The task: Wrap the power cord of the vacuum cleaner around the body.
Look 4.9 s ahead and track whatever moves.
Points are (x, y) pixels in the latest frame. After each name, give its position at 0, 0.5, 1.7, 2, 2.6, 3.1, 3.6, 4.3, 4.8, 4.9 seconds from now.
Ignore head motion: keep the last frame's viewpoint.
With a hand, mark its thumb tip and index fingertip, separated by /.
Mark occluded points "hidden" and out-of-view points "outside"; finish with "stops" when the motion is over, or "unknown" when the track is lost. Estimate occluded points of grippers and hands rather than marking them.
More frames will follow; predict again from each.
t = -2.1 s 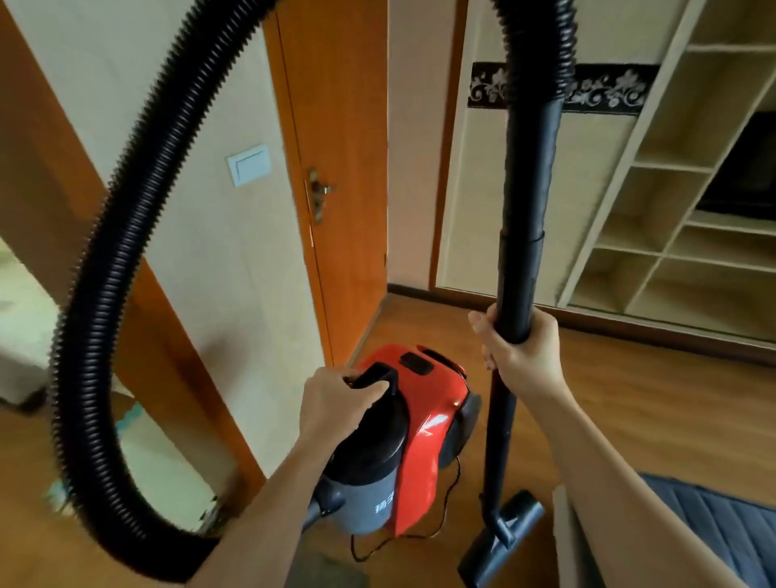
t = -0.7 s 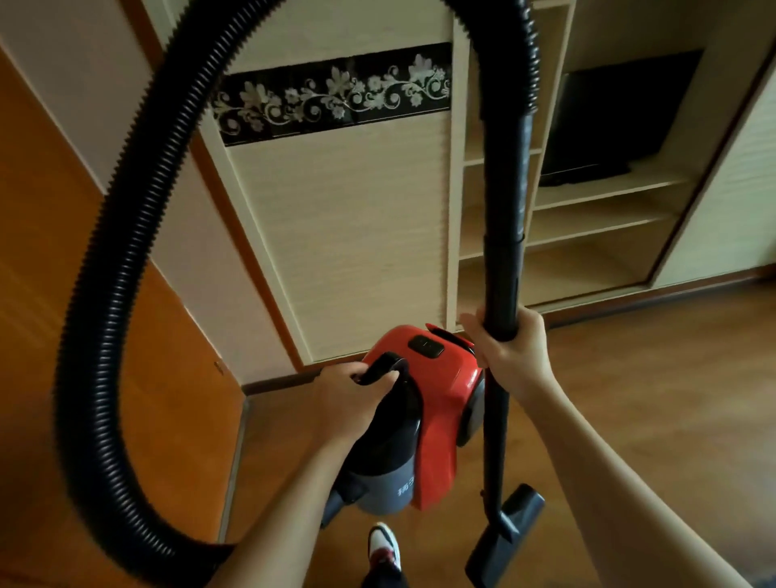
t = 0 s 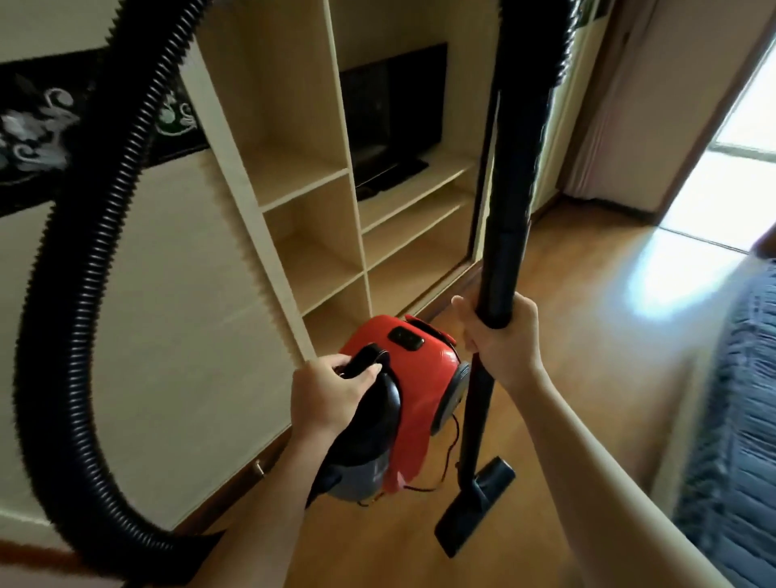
red canister vacuum cleaner: (390, 406) (446, 298) (529, 157) (545, 137) (611, 118) (645, 108) (662, 100) (684, 92) stops
black vacuum wand with hose and floor nozzle: (493, 315) (540, 234) (593, 124) (609, 110) (667, 97) (701, 87) (718, 78) (741, 67) stops
black power cord: (441, 479) hidden (539, 194) (569, 177) (617, 149) (645, 137) (668, 126) hidden hidden hidden
left hand: (376, 364)/(364, 385) (437, 266)/(428, 277) (531, 142)/(524, 147) (546, 123)/(539, 129) (612, 104)/(606, 109) (645, 96)/(639, 100) (666, 90)/(659, 94) (685, 84)/(678, 87) stops
right hand: (461, 298)/(470, 319) (519, 217)/(523, 236) (579, 117)/(581, 129) (597, 106)/(595, 115) (654, 94)/(654, 101) (687, 86)/(688, 89) (706, 78)/(706, 81) (728, 66)/(732, 68) stops

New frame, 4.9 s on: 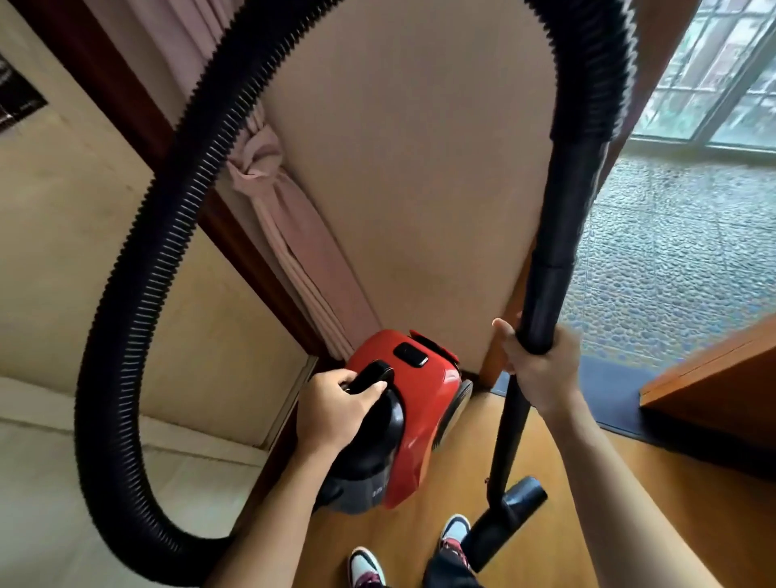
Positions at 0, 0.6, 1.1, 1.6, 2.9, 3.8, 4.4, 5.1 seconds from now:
red canister vacuum cleaner: (395, 419) (360, 428) (373, 448) (391, 440) (388, 424) (382, 425) stops
black vacuum wand with hose and floor nozzle: (533, 342) (480, 358) (459, 388) (446, 412) (432, 408) (424, 409) (418, 411) (414, 409)
black power cord: hidden hidden hidden (391, 477) (375, 474) stops
left hand: (379, 384)/(359, 405) (353, 404)/(340, 416) (372, 432)/(365, 432) (391, 426)/(387, 423) (390, 413)/(386, 404) (372, 420)/(369, 413) (368, 419)/(363, 417) (372, 408)/(373, 416)
right hand: (500, 320)/(517, 344) (455, 344)/(459, 363) (441, 372)/(445, 384) (430, 381)/(443, 386) (410, 379)/(427, 377) (406, 379)/(418, 381) (399, 381)/(411, 383) (395, 380)/(407, 382)

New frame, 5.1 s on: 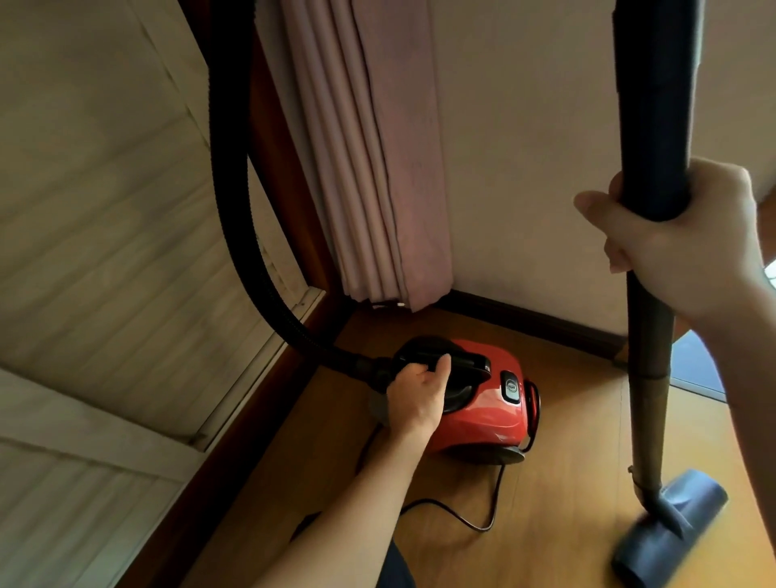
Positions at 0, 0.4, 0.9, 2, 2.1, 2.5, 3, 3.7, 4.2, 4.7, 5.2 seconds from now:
red canister vacuum cleaner: (461, 400) (459, 397) (472, 412) (457, 479) (452, 487) (464, 489) (476, 447) (471, 434) (478, 445) (475, 452) (477, 455)
black vacuum wand with hose and floor nozzle: (650, 297) (647, 296) (638, 296) (640, 261) (623, 259) (655, 235) (610, 186) (580, 225) (577, 219) (573, 244) (570, 248)
left hand: (443, 357)/(439, 379) (474, 340)/(433, 351) (507, 355)/(445, 343) (510, 453)/(497, 418) (505, 465)/(495, 431) (519, 481)/(507, 436) (530, 410)/(512, 375) (501, 378)/(491, 348) (507, 385)/(492, 350) (508, 393)/(494, 358) (508, 396)/(494, 361)
right hand: (588, 193)/(620, 211) (587, 197)/(614, 219) (585, 197)/(618, 213) (599, 116)/(662, 120) (593, 109)/(651, 99) (654, 77)/(724, 39) (629, 81)/(674, 69) (550, 222)/(560, 244) (544, 223)/(553, 243) (539, 252)/(545, 269) (531, 254)/(538, 273)

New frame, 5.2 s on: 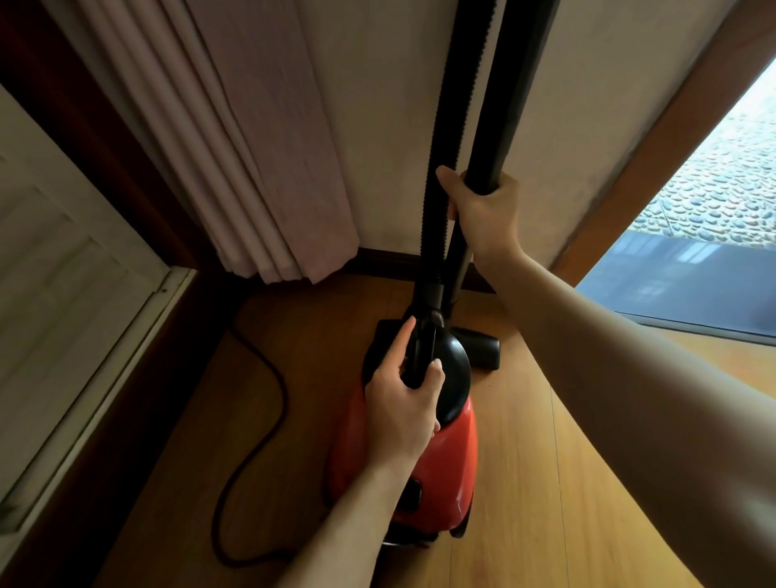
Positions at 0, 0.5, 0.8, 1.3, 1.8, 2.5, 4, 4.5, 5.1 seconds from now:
red canister vacuum cleaner: (409, 434) (410, 420) (410, 420) (410, 420) (410, 420) (413, 416) stops
black vacuum wand with hose and floor nozzle: (481, 182) (461, 238) stops
black power cord: (257, 451) (257, 451) (257, 451) (257, 451) (257, 451) (257, 451) outside outside outside
left hand: (434, 360)/(413, 320) (357, 389)/(352, 370) (338, 443)/(339, 411) (327, 514)/(326, 474) (348, 537)/(338, 455) (352, 491)/(362, 404) (365, 550)/(368, 420) (365, 556)/(366, 419) (352, 543)/(364, 422)
right hand: (440, 177)/(452, 201) (459, 297)/(506, 265) (471, 356)/(499, 322) (403, 472)/(430, 392) (414, 541)/(425, 514) (382, 526)/(389, 522) (336, 561)/(330, 581) (337, 533)/outside (390, 537)/(386, 558)

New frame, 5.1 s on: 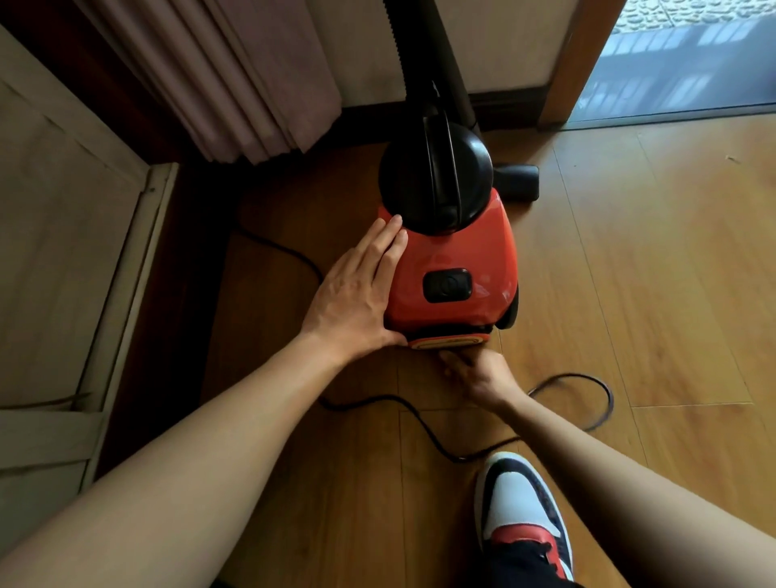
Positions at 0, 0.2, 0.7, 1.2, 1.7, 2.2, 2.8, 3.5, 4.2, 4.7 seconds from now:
red canister vacuum cleaner: (445, 236) (445, 235) (444, 235) (444, 235) (446, 239) (449, 233) (446, 235) (449, 234) (460, 232) (461, 231)
black power cord: (406, 404) (418, 404) (425, 409) (402, 408) (333, 556) (403, 428) (368, 433) (362, 407) (419, 423) (431, 446)
left hand: (414, 347)/(398, 231) (415, 346)/(398, 231) (402, 356)/(404, 229) (389, 342)/(410, 227) (403, 352)/(406, 229) (427, 292)/(418, 206) (405, 313)/(474, 187) (418, 319)/(475, 187) (441, 327)/(476, 226) (445, 327)/(476, 226)
right hand: (444, 353)/(445, 370) (487, 341)/(489, 360) (482, 332)/(477, 360) (416, 363)/(407, 380) (411, 354)/(399, 370) (512, 330)/(516, 344) (424, 340)/(399, 347) (434, 352)/(431, 369) (539, 328)/(536, 344) (536, 332)/(531, 337)

